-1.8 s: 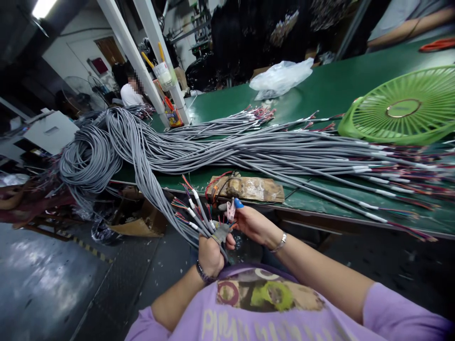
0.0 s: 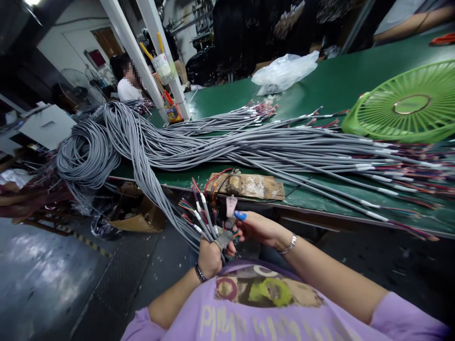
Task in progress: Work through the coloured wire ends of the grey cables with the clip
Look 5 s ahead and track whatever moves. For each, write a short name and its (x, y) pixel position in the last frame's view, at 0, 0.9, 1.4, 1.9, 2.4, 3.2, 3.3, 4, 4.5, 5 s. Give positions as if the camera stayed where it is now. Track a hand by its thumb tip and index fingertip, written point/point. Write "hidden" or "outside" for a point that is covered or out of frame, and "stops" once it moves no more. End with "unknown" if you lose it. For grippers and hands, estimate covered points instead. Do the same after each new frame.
bunch of grey cables with coloured wire ends: (205, 228) (210, 230) (199, 229) (201, 222) (209, 218) (208, 218) (208, 217) (206, 225) (206, 221) (201, 226)
left hand: (230, 229)/(233, 245) (232, 234)/(234, 249) (220, 228)/(225, 239) (224, 228)/(225, 238) (231, 225)/(234, 233) (228, 225)/(229, 231) (228, 224)/(230, 229) (231, 231)/(231, 240) (231, 222)/(233, 236) (227, 228)/(229, 236)
right hand: (233, 213)/(234, 224) (231, 231)/(236, 235) (224, 227)/(229, 229) (237, 204)/(231, 216) (233, 198)/(226, 206) (233, 196)/(228, 204) (233, 196)/(226, 204) (234, 200)/(227, 206) stops

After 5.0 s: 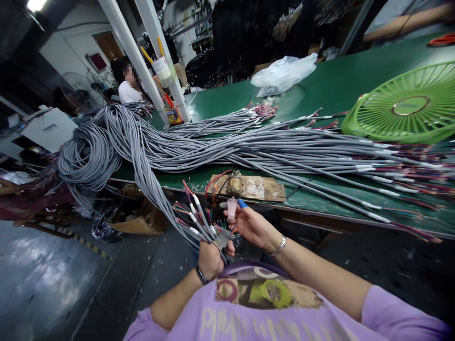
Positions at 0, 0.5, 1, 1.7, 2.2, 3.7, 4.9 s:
left hand: (228, 230)/(230, 239) (226, 223)/(230, 235) (227, 227)/(232, 242) (226, 229)/(231, 241) (229, 223)/(232, 233) (227, 235)/(233, 249) (228, 222)/(232, 236)
right hand: (237, 201)/(229, 209) (234, 200)/(227, 209) (239, 200)/(231, 210) (236, 202)/(229, 214) (235, 199)/(229, 208) (224, 230)/(231, 235) (236, 198)/(226, 208)

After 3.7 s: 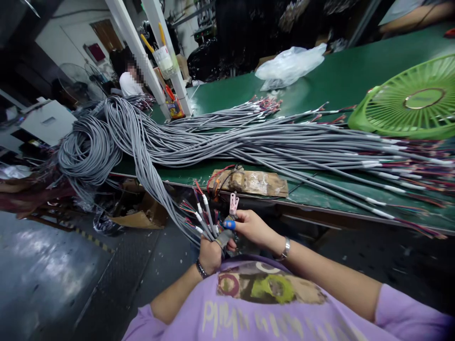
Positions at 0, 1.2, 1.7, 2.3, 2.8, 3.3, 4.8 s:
bunch of grey cables with coloured wire ends: (207, 227) (205, 219) (202, 223) (206, 223) (219, 230) (214, 229) (208, 226)
left hand: (229, 229)/(234, 243) (229, 216)/(234, 230) (228, 221)/(234, 234) (230, 220)/(236, 233) (246, 237)/(243, 252) (238, 232)/(239, 246) (233, 229)/(236, 242)
right hand: (226, 224)/(232, 229) (238, 193)/(227, 203) (237, 195)/(230, 203) (242, 194)/(233, 208) (232, 230)/(234, 235) (231, 227)/(233, 232) (235, 208)/(240, 213)

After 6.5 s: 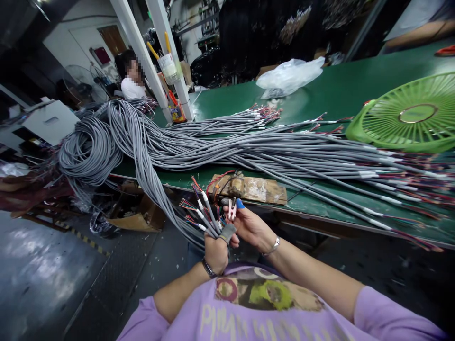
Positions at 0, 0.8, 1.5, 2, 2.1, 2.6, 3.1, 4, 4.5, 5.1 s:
bunch of grey cables with coloured wire ends: (209, 224) (201, 231) (198, 241) (210, 236) (210, 235) (215, 231) (211, 235) (208, 231) (208, 233) (201, 233)
left hand: (231, 223)/(237, 238) (221, 230)/(227, 239) (216, 239)/(224, 244) (234, 241)/(239, 249) (231, 239)/(237, 252) (238, 239)/(235, 253) (236, 240)/(234, 251) (231, 236)/(232, 246) (232, 237)/(233, 247) (226, 233)/(227, 244)
right hand: (237, 199)/(218, 208) (245, 219)/(240, 221) (240, 237)/(239, 235) (233, 240)/(237, 247) (233, 237)/(237, 240) (232, 235)/(237, 240) (229, 237)/(235, 241) (227, 233)/(224, 236) (225, 230)/(230, 233) (232, 225)/(233, 232)

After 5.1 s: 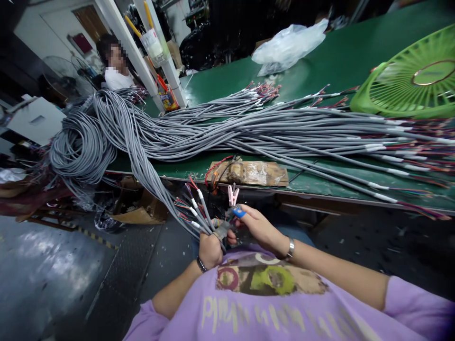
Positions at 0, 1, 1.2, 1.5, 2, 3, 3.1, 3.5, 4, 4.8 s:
bunch of grey cables with coloured wire ends: (203, 222) (198, 218) (197, 215) (209, 208) (215, 203) (210, 212) stops
left hand: (227, 220)/(229, 230) (223, 215)/(223, 222) (223, 214)/(223, 221) (232, 217)/(228, 221) (233, 213)/(229, 217) (236, 220)/(230, 224) (237, 221)/(232, 226) (234, 213)/(230, 219) (235, 216)/(231, 224) (234, 211)/(232, 221)
right hand: (233, 211)/(235, 218) (232, 228)/(236, 231) (239, 226)/(241, 229) (242, 192)/(235, 205) (236, 184)/(231, 196) (239, 190)/(231, 198) (237, 193)/(232, 199) (235, 187)/(228, 194) (241, 184)/(230, 195) (236, 188)/(227, 194)

